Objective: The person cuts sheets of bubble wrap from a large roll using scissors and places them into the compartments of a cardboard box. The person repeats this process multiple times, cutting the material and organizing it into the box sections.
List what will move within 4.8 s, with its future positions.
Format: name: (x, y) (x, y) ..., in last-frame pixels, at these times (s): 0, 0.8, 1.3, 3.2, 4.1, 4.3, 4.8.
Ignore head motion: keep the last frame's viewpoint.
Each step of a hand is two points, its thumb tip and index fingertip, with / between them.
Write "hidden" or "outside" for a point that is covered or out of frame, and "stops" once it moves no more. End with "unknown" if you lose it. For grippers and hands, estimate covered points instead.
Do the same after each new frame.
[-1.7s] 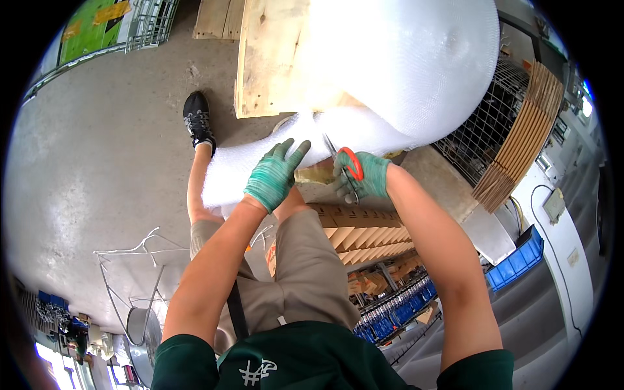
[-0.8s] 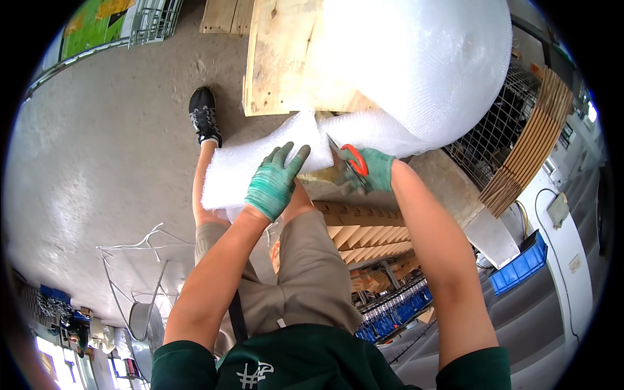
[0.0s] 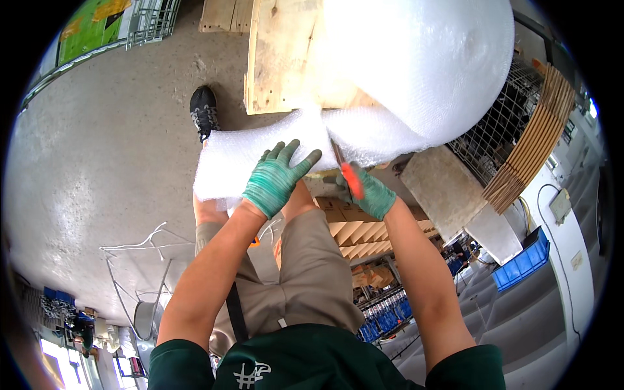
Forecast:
red-handled scissors: (346, 173) (344, 165) (342, 146) (442, 109) (453, 103) stops
stack of bubble wrap sheets: (250, 158) (255, 160) (249, 165) (173, 141) (475, 369) outside outside
left hand: (289, 176)/(316, 152) (292, 175)/(322, 160) (295, 174)/(327, 158) (142, 226)/(128, 184) (489, 388)/(537, 357) outside/(420, 387) outside
right hand: (345, 164)/(334, 172) (332, 156)/(332, 170) (323, 129)/(328, 149) (421, 114)/(429, 101) (268, 347)/(274, 343) outside outside

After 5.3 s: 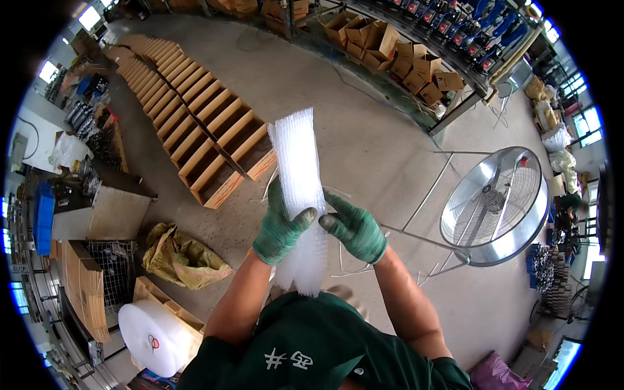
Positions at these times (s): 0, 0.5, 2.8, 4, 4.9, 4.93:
stack of bubble wrap sheets: (300, 195) (306, 49) outside (162, 47) (161, 54) (161, 55)
bubble wrap sheet: hidden hidden hidden (134, 69) (137, 92) (138, 93)
left hand: (315, 213)/(288, 172) (321, 62)/(299, 42) outside (163, 42)/(166, 47) stops
right hand: (323, 224)/(325, 193) (325, 62)/(325, 63) outside (131, 72)/(126, 74) (143, 93)/(141, 95) (144, 93)/(142, 96)

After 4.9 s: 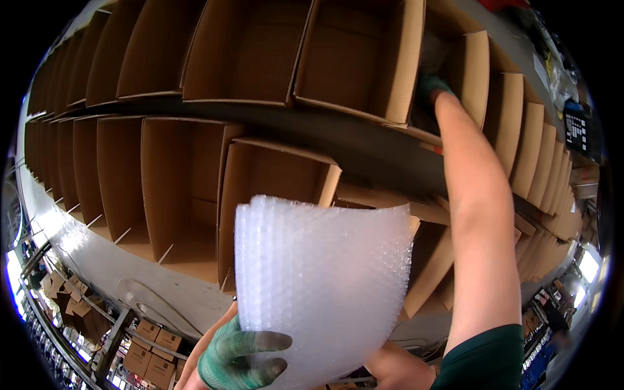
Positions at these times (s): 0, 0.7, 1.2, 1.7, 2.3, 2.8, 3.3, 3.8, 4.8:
stack of bubble wrap sheets: (320, 281) (344, 289) (348, 309) (345, 318) (342, 301) (204, 273) (202, 271) (234, 277) (271, 284)
bubble wrap sheet: (434, 57) (435, 139) (435, 139) (435, 139) hidden hidden hidden hidden hidden
bubble wrap sheet: hidden hidden hidden (391, 279) (395, 270) (369, 271) (347, 239) (351, 234) (365, 226)
left hand: (285, 364)/(278, 338) (338, 345)/(317, 293) (361, 358)/(341, 302) (359, 360)/(343, 304) (348, 348)/(361, 335) (158, 299)/(149, 274) (152, 302)/(141, 283) (181, 316)/(170, 287) (286, 329)/(270, 276)
right hand: (417, 71)/(420, 65) (338, 371)/(372, 346) (379, 352)/(384, 344) (365, 368)/(381, 354) (380, 344)/(393, 334) (383, 297)/(410, 266) (357, 241)/(362, 218) (326, 251)/(332, 224) (308, 343)/(324, 313)

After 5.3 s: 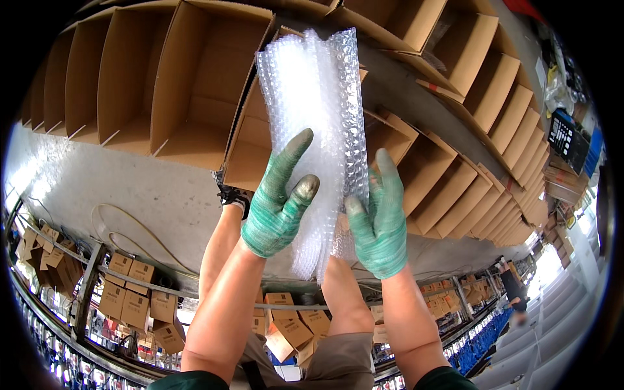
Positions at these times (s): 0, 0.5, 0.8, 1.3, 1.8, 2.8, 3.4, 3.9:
stack of bubble wrap sheets: (302, 146) (303, 138) (290, 130) (261, 101) (246, 103) (284, 203) (316, 269) (269, 238)
bubble wrap sheet: (351, 122) (358, 119) (394, 135) (452, 29) outside hidden hidden hidden
bubble wrap sheet: hidden hidden hidden (371, 147) (327, 136) (342, 184) (359, 273) (334, 219)
left hand: (321, 184)/(306, 136) (323, 192)/(303, 135) (287, 174)/(282, 134) (252, 162)/(244, 121) (248, 180)/(249, 137) (291, 249)/(295, 196) (320, 316)/(317, 252) (264, 277)/(277, 230)
right hand: (346, 204)/(360, 166) (340, 198)/(352, 178) (433, 165)/(463, 132) unknown

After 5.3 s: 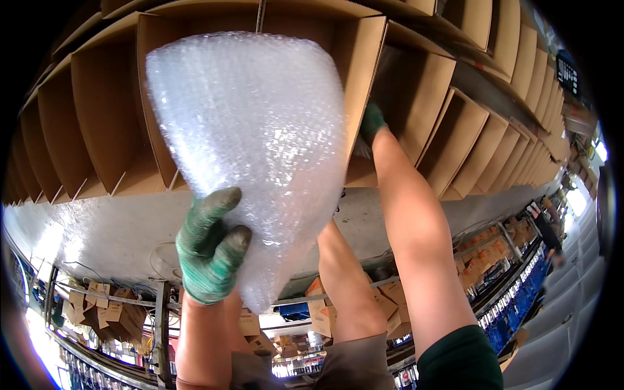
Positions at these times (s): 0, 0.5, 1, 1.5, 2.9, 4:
stack of bubble wrap sheets: (253, 151) (317, 139) (303, 138) (294, 114) (220, 94) (195, 152)
bubble wrap sheet: hidden hidden (357, 84) (396, 111) outside hidden
left hand: (246, 239)/(232, 191) (320, 183)/(279, 115) (332, 177)/(298, 113) (293, 163)/(291, 110) (247, 160)/(207, 104) (155, 195)/(148, 157)
right hand: (354, 91)/(353, 83) (326, 239)/(357, 158) (359, 200)/(359, 150) (431, 156)/(407, 156) (268, 218)/(293, 113) (475, 246)/(477, 216)

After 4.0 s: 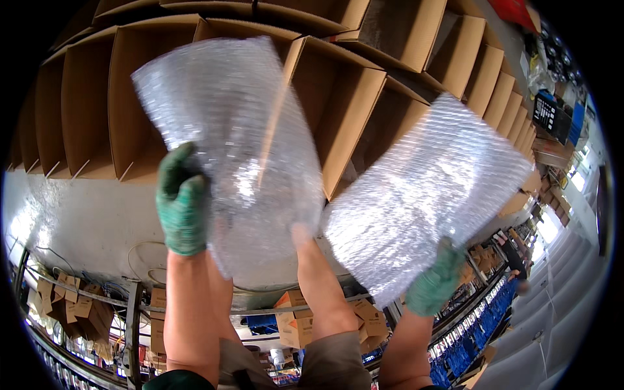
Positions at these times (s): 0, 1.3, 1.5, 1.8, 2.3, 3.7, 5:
stack of bubble wrap sheets: (239, 151) (247, 139) (268, 128) (386, 104) outside hidden hidden
bubble wrap sheet: (429, 195) (327, 94) hidden hidden hidden hidden hidden
left hand: (199, 179)/(190, 145) (199, 177)/(193, 142) (222, 179)/(223, 147) (257, 151)/(254, 103) (234, 168)/(240, 119) outside unknown
right hand: (438, 248)/(441, 229) (302, 105)/(306, 93) (373, 126)/(331, 118) (452, 100)/(449, 79) outside (485, 297)/(495, 264) unknown

